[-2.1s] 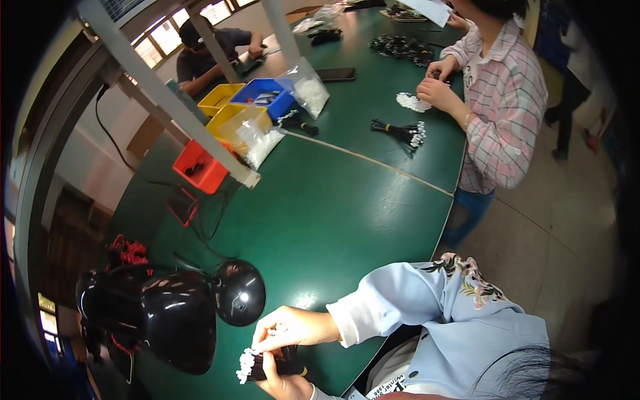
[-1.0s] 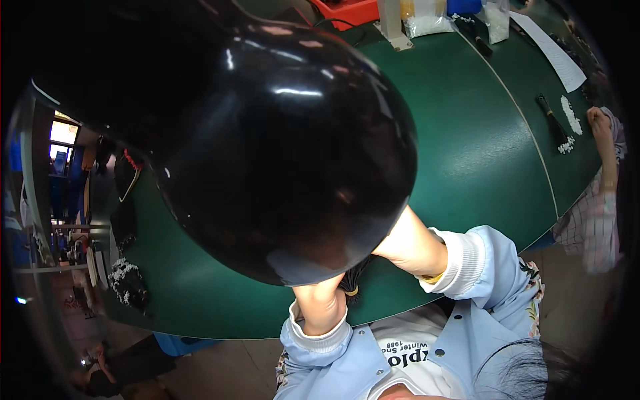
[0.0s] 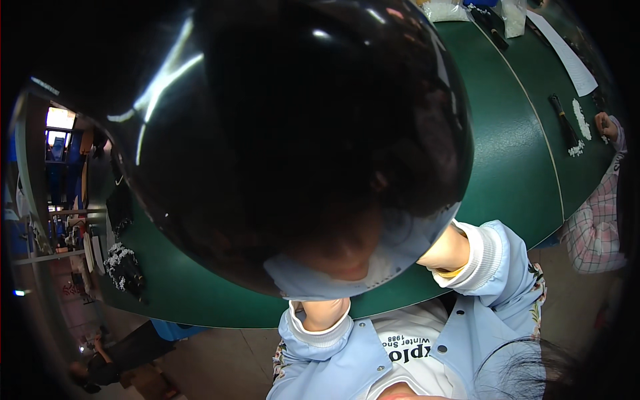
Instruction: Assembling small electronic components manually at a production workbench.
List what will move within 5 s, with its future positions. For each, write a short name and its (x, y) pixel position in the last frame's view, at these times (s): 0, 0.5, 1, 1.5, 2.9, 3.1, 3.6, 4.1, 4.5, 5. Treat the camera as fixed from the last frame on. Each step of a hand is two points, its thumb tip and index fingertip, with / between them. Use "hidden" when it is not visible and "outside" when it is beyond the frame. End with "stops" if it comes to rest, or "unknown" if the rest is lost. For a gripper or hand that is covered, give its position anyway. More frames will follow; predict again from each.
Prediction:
bundle of black wires with white connectors: hidden hidden hidden hidden hidden hidden (323, 268) (317, 272) (320, 280) (349, 291)
left hand: (343, 250)/(325, 232) (336, 251)/(320, 229) (339, 254)/(324, 234) (346, 255)/(329, 235) (337, 250)/(320, 232) (338, 249)/(324, 235) (350, 252)/(337, 235) (346, 252)/(336, 242) stops

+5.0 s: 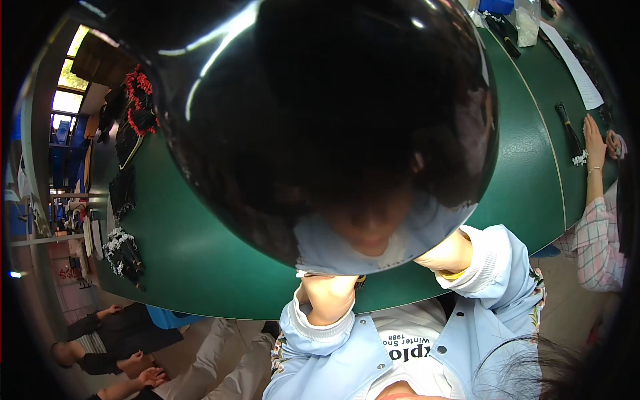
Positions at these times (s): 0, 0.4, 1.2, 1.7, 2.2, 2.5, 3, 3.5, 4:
bundle of black wires with white connectors: (358, 281) (365, 280) (371, 286) (365, 282) (365, 279) (360, 276) (363, 278) (352, 237) (362, 223)
left hand: (356, 249)/(343, 236) (348, 245)/(334, 226) (353, 250)/(340, 232) (346, 240)/(329, 223) (344, 236)/(329, 224) (349, 237)/(333, 224) (342, 238)/(331, 218) (374, 226)/(367, 213) (372, 209)/(368, 201)
right hand: (368, 242)/(356, 227) (371, 236)/(357, 221) (370, 240)/(362, 227) (368, 235)/(362, 224) (370, 229)/(362, 206) (364, 239)/(362, 226) (368, 233)/(358, 219) (375, 218)/(374, 219) (381, 203)/(382, 201)

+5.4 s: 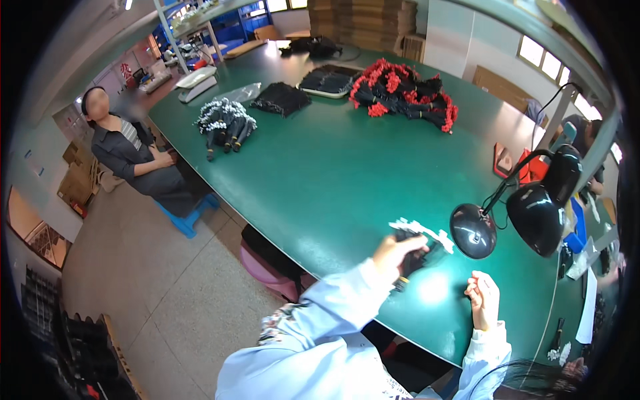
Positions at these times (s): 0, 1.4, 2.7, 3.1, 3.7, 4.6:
bundle of black wires with white connectors: (413, 252) (385, 241) (420, 225) (439, 232) (398, 168) (390, 171)
small coiled black cable: hidden (570, 191) hidden (421, 291) (218, 148) (181, 93)
left hand: (423, 240)/(423, 239) (384, 222)/(389, 224) (431, 214)/(431, 215) (451, 229)/(453, 227) (412, 184)/(414, 184) (394, 163)/(395, 163)
right hand: (480, 280)/(474, 275) (534, 276)/(532, 271) (545, 216)/(544, 202) (456, 282)/(453, 278) (244, 148)/(241, 148) (152, 203)/(144, 218)

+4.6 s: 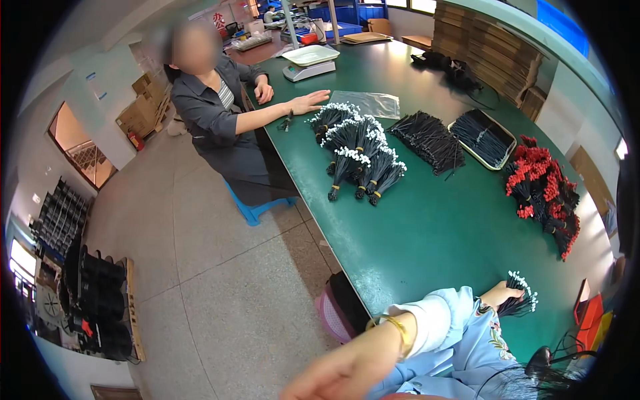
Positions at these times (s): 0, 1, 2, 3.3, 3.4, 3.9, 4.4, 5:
bundle of black wires with white connectors: (515, 298) (521, 294) (509, 302) (509, 300) (509, 299) (509, 299) (503, 296) (524, 385)
left hand: (522, 293)/(523, 292) (521, 295)/(522, 295) (515, 290)/(516, 290) (517, 291)/(519, 291) (516, 291)/(518, 291) (516, 293)/(518, 291) (513, 288)/(513, 287) (526, 382)/(530, 380)
right hand: outside (366, 397)/outside (382, 345)/(373, 346) (465, 376)/(460, 373) (471, 379)/(468, 376) (483, 382)/(479, 380) (485, 387)/(480, 384) (523, 399)/(538, 390)

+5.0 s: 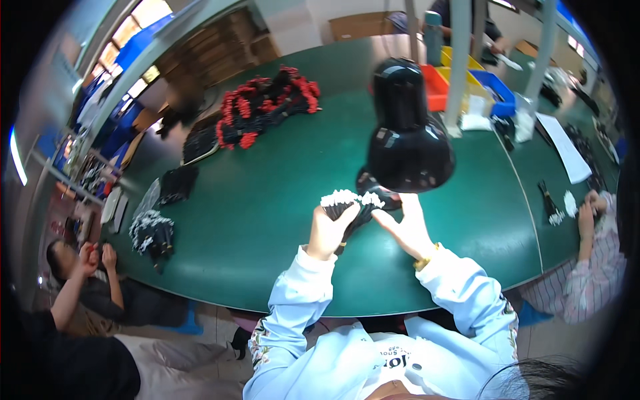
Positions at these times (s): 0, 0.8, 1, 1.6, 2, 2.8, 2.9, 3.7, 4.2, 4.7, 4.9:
bundle of black wires with white connectors: (352, 213) (374, 242) (376, 251) (376, 264) stops
left hand: (354, 208)/(354, 203) (374, 232)/(371, 222) (376, 238)/(369, 223) (371, 245)/(371, 235) (376, 242)/(372, 233) (377, 245)/(371, 233) (375, 241)/(370, 232) stops
right hand: (377, 217)/(385, 192) (394, 225)/(390, 224) (396, 232)/(391, 224) (394, 235)/(392, 227) (395, 232)/(392, 228) (398, 229)/(394, 224) (395, 228)/(392, 223) (398, 229)/(391, 226) (394, 232)/(388, 231) (398, 226)/(393, 226) (399, 221)/(395, 217)

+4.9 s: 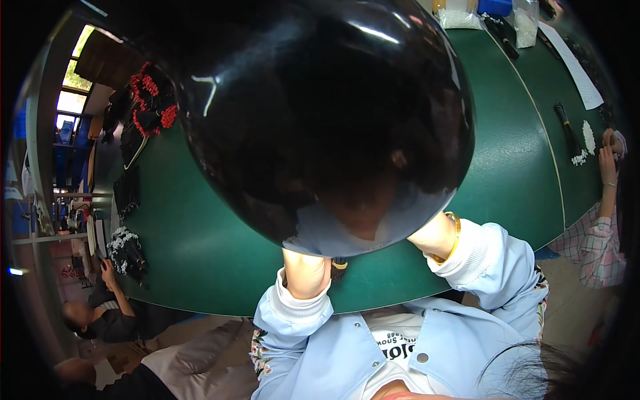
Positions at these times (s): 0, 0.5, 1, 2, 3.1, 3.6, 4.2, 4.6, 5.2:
right hand: (361, 202)/(354, 191) (360, 220)/(351, 207) (359, 219)/(350, 206) (358, 217)/(349, 205) (361, 212)/(357, 205) (361, 217)/(355, 209) (361, 204)/(355, 199) (360, 214)/(349, 209) (365, 211)/(356, 216)

